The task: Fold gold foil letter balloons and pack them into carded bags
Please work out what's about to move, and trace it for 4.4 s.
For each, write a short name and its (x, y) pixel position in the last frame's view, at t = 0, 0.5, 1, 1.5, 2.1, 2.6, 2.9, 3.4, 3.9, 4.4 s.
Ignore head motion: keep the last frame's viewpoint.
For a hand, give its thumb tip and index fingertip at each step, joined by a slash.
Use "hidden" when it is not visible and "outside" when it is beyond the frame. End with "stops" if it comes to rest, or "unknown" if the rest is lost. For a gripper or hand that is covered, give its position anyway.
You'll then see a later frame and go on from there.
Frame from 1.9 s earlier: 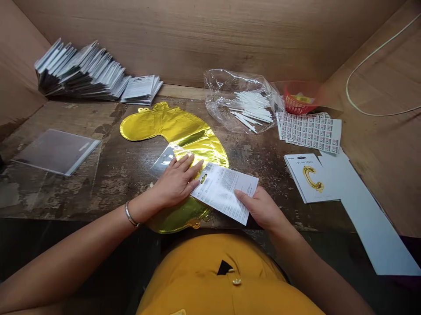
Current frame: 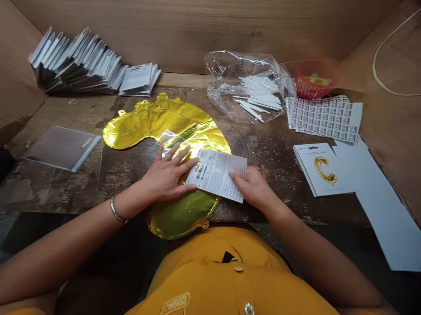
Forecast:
white printed packaging card: (217, 174) (215, 174) (227, 154) (216, 163) (205, 161) (223, 161) (221, 166) (217, 160) (214, 152) (210, 158)
clear plastic sleeve: (184, 157) (183, 162) (209, 143) (211, 158) (203, 158) (223, 162) (222, 167) (217, 162) (215, 157) (211, 161)
left hand: (196, 186)/(198, 158) (194, 178)/(197, 156) (166, 145)/(166, 124) (211, 165)/(208, 159) (206, 168)/(205, 159) (230, 198)/(228, 184) (229, 197)/(229, 186) (230, 192)/(229, 184) (206, 188)/(205, 185) (217, 183)/(214, 160)
right hand: (230, 172)/(223, 173) (224, 172)/(218, 172) (230, 157)/(225, 156) (237, 186)/(236, 191) (232, 181)/(233, 185) (240, 169)/(237, 173) (235, 188)/(239, 172) (227, 189)/(221, 188) (228, 165)/(237, 171) (261, 118)/(260, 119)

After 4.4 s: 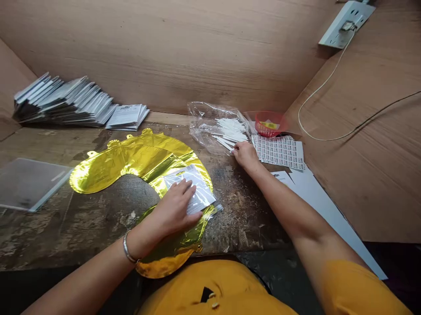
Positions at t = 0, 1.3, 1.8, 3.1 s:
white straw: (232, 151) (227, 208) (215, 201) hidden
left hand: (198, 213)/(195, 190) (204, 196)/(190, 201) (201, 207)/(195, 174) (177, 231)/(187, 222)
right hand: (234, 152)/(233, 152) (244, 219)/(240, 222) (219, 205)/(222, 212) (218, 219)/(212, 204)

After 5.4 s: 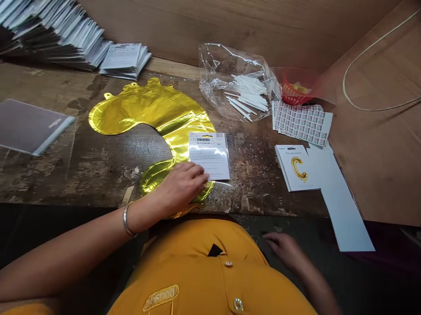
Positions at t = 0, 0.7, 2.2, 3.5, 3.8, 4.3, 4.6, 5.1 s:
white printed packaging card: (209, 156) (207, 158) (188, 140) (120, 56) stops
clear plastic sleeve: (209, 158) (207, 159) (188, 140) (120, 56) stops
gold foil letter C balloon: (184, 124) (184, 124) (184, 124) (195, 139) (204, 143) (194, 144) (187, 144) (202, 140)
stack of gold foil balloons: (184, 126) (184, 126) (184, 126) (190, 137) (196, 136) (196, 133) stops
left hand: (205, 183)/(207, 177) (203, 182)/(202, 184) (170, 149)/(182, 132) (164, 185)/(168, 170) (168, 175)/(174, 161) (167, 212)/(173, 204) (171, 213)/(175, 205) (179, 193)/(165, 195)

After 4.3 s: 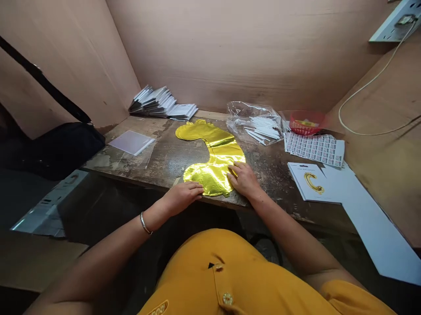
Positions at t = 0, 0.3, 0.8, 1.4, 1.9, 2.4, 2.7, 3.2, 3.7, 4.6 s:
gold foil letter C balloon: (224, 149) (224, 150) (224, 150) (224, 149) (219, 144) (219, 148) (224, 108) (230, 142) (223, 161) (218, 164)
left hand: (201, 195)/(204, 192) (203, 196)/(206, 193) (210, 181)/(200, 183) (213, 180)/(203, 179) (205, 182)/(213, 170) (209, 187)/(217, 183) (216, 161)/(218, 160) (192, 146)/(195, 143) (219, 172)/(226, 168) (208, 181)/(215, 175)
right hand: (228, 174)/(227, 167) (228, 173)/(227, 167) (229, 173)/(227, 166) (230, 171)/(228, 169) (224, 151)/(224, 155) (223, 161)/(224, 166) (231, 79)/(237, 89) (236, 162)/(225, 147) (230, 189)/(224, 184) (215, 145)/(216, 147)

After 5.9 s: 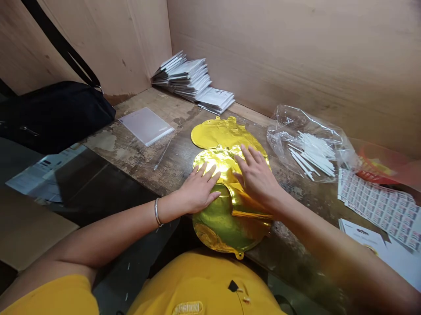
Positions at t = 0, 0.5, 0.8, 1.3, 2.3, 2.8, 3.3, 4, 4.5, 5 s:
gold foil letter C balloon: (237, 179) (242, 175) (241, 175) (245, 178) (242, 173) (241, 171) (328, 180) (255, 197) (250, 182) (250, 184)
left hand: (220, 193)/(220, 173) (219, 187)/(221, 169) (236, 236)/(242, 217) (244, 238)/(248, 213) (229, 225)/(233, 208) (208, 157)/(204, 155) (315, 227)/(297, 227) (237, 233)/(247, 232) (237, 199)/(234, 174) (242, 192)/(236, 193)
right hand: (235, 174)/(235, 159) (230, 217)/(235, 188) (236, 223)/(244, 186) (239, 242)/(247, 205) (236, 218)/(236, 195) (234, 220)/(237, 195) (311, 227)/(374, 205) (267, 235)/(256, 217) (266, 196)/(263, 202) (266, 198)/(267, 204)

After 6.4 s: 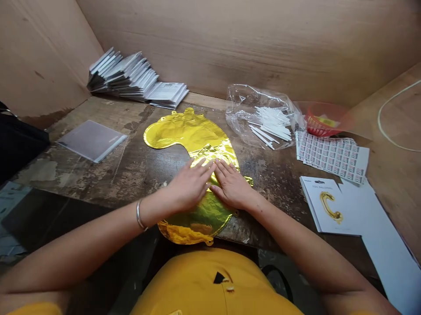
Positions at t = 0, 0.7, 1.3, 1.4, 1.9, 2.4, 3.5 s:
gold foil letter C balloon: (216, 168) (218, 171) (212, 193) (212, 192) (213, 182) (215, 182) (218, 189)
left hand: (206, 176)/(214, 160) (214, 190)/(216, 176) (193, 203)/(195, 203) (193, 200)/(194, 202) (197, 186)/(196, 185) (200, 196)/(212, 189) (218, 217)/(221, 210)
right hand: (210, 186)/(213, 164) (229, 190)/(222, 181) (225, 228)/(217, 201) (222, 224)/(216, 201) (225, 193)/(228, 199) (222, 192)/(223, 186) (224, 201)/(218, 200)

